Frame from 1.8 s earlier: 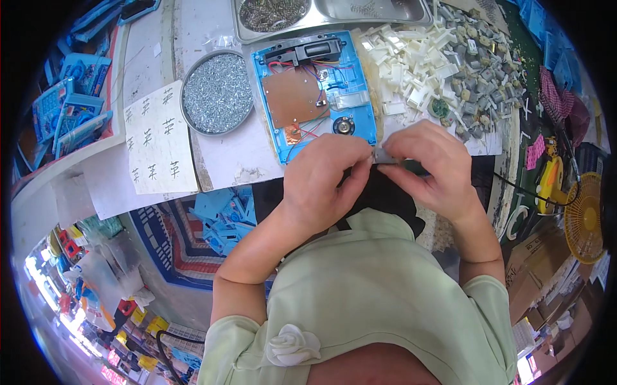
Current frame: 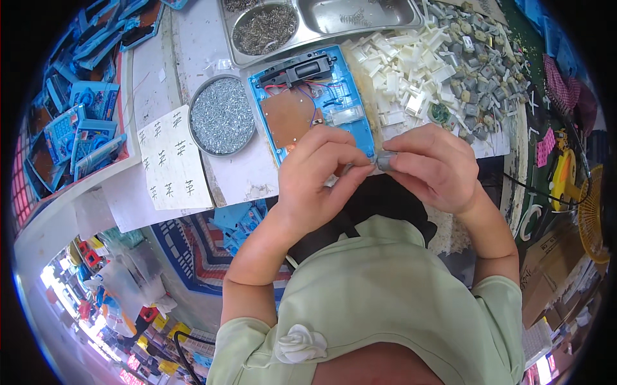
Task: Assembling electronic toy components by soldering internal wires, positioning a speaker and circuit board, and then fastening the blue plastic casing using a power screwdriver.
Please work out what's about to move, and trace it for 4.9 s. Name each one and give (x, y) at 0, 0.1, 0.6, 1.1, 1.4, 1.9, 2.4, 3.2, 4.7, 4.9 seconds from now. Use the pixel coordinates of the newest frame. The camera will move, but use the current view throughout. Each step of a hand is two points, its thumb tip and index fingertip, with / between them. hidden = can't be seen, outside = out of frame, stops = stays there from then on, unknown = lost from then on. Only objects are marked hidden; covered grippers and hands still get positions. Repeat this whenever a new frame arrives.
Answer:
small silver motor: (385, 161) (385, 160) (408, 85) (353, 86) (354, 87) (353, 86) hidden hidden hidden (340, 90)
tiny white gear: (373, 163) (374, 162) (392, 85) hidden hidden hidden hidden hidden hidden hidden
left hand: (366, 168)/(360, 161) (367, 167)/(361, 160) (346, 134)/(346, 125) (290, 136)/(286, 129) (284, 129)/(280, 124) (283, 118)/(279, 113) (312, 101)/(312, 90) (303, 97)/(301, 92) (326, 93)/(328, 81) (329, 92)/(328, 84)
right hand: (391, 166)/(393, 158) (391, 166)/(394, 158) (403, 101)/(410, 77) (354, 98)/(355, 77) (354, 98)/(353, 80) (355, 92)/(352, 76) (342, 89)/(333, 79) (324, 95)/(318, 86) (341, 86)/(351, 80) (341, 88)/(351, 81)

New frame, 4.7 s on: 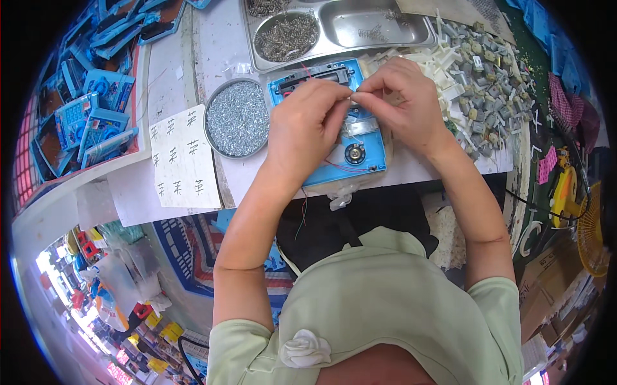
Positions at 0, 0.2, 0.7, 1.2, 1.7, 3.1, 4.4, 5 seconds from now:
black soldering iron: hidden hidden hidden hidden (407, 106) (388, 102) (446, 157) (439, 155)
right hand: (358, 99)/(368, 94) (358, 101)/(368, 95) (563, 172)/(561, 163) (575, 213)/(577, 198) (375, 106)/(380, 64) (367, 101)/(362, 67) (425, 152)/(427, 130) (416, 150)/(417, 129)

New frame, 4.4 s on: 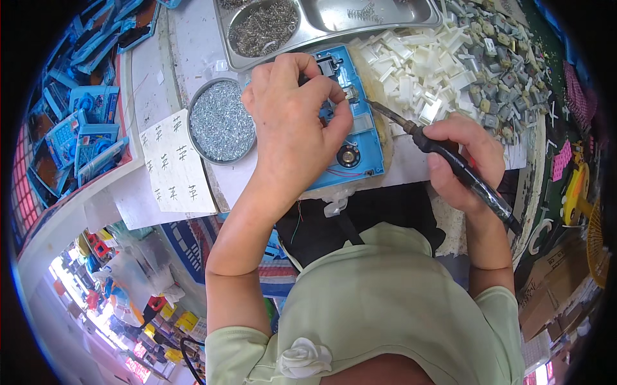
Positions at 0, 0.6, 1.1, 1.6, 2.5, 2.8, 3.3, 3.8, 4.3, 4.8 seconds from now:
black soldering iron: (453, 162) (444, 159) (448, 164) (451, 163) (451, 151) (444, 153) (439, 151) (442, 153) (450, 153) (453, 145)
left hand: (335, 107)/(333, 96) (337, 108)/(333, 99) (337, 108)/(332, 99) (337, 108)/(334, 102) (333, 98)/(339, 90) (333, 100)/(339, 94) (334, 100)/(337, 97) (333, 98)/(338, 93) (333, 98)/(339, 93) (276, 128)/(274, 118)
right hand: (428, 155)/(431, 129) (418, 152)/(419, 128) (422, 155)/(422, 131) (425, 154)/(427, 130) (424, 139)/(427, 114) (416, 140)/(418, 115) (411, 140)/(411, 114) (416, 143)/(417, 118) (424, 141)/(425, 118) (430, 138)/(434, 112)

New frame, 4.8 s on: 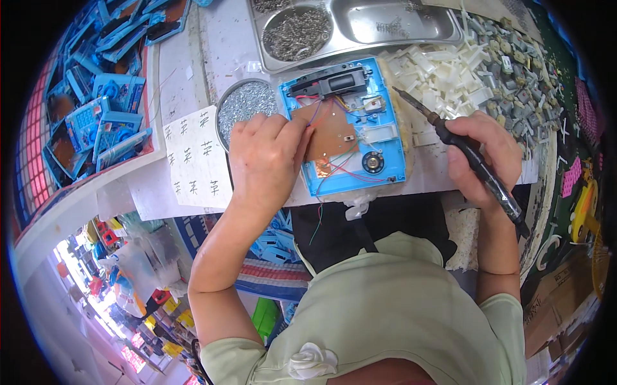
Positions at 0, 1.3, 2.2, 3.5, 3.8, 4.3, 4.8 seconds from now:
black soldering iron: (469, 156) (378, 94) (444, 127) (422, 156) (420, 154) (428, 152) (420, 148)
left hand: (304, 131)/(303, 121) (341, 103)/(342, 94) (340, 109)/(331, 107) (335, 105)/(326, 107) stops
right hand: (449, 148)/(453, 124) (348, 94)/(334, 55) (406, 120)/(407, 90) (402, 150)/(393, 134) (400, 149)/(390, 132) (408, 144)/(398, 128) (401, 141)/(389, 127)

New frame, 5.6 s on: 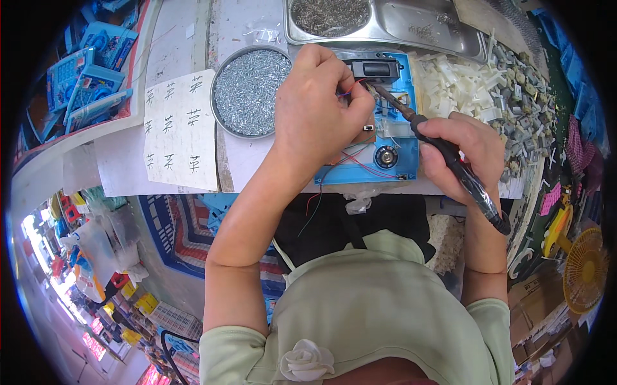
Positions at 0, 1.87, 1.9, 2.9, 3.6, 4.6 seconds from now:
black soldering iron: (447, 153) (495, 161) (494, 162) (476, 195) stops
left hand: (356, 91)/(345, 90) (389, 127)/(390, 120) (388, 128)/(388, 122) (376, 142)/(382, 138) (375, 142)/(383, 140) (366, 144)/(378, 139)
right hand: (425, 145)/(426, 126) (476, 157)/(488, 135) (475, 158)/(487, 136) (453, 194)/(460, 177) (462, 196)/(470, 178) (459, 195)/(466, 176)

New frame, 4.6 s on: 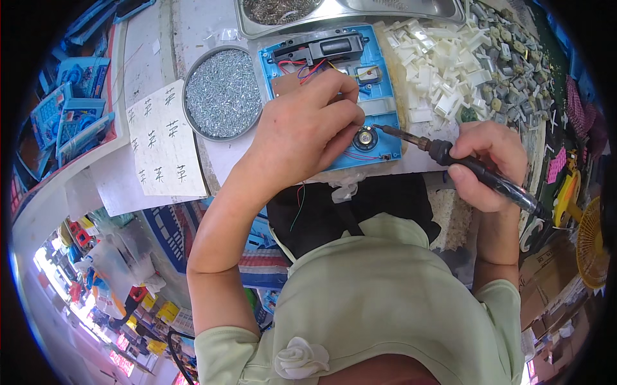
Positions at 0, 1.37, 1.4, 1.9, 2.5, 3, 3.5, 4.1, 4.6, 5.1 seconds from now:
black soldering iron: (470, 167) (581, 199) (589, 213) (580, 145) hidden hidden hidden hidden hidden hidden
blue toy casing with circuit board: (332, 98) (332, 98) (332, 98) (332, 98) (332, 98) (332, 100) (336, 101) (344, 106) (336, 101) (333, 100)
left hand: (343, 127)/(354, 120) (341, 128)/(345, 119) (341, 128)/(346, 119) (325, 129)/(335, 104) (349, 107)/(348, 86) (352, 102)/(361, 78) (353, 86)/(354, 65) (354, 66)/(352, 42) (341, 82)/(347, 70) (348, 75)/(355, 65)
right hand: (451, 170)/(457, 149) (573, 198)/(576, 189) (585, 208)/(587, 204) (590, 166)/(585, 156) (378, 76)/(398, 71) (382, 71)/(397, 75) (382, 72)/(400, 74) (375, 79)/(394, 82) unknown

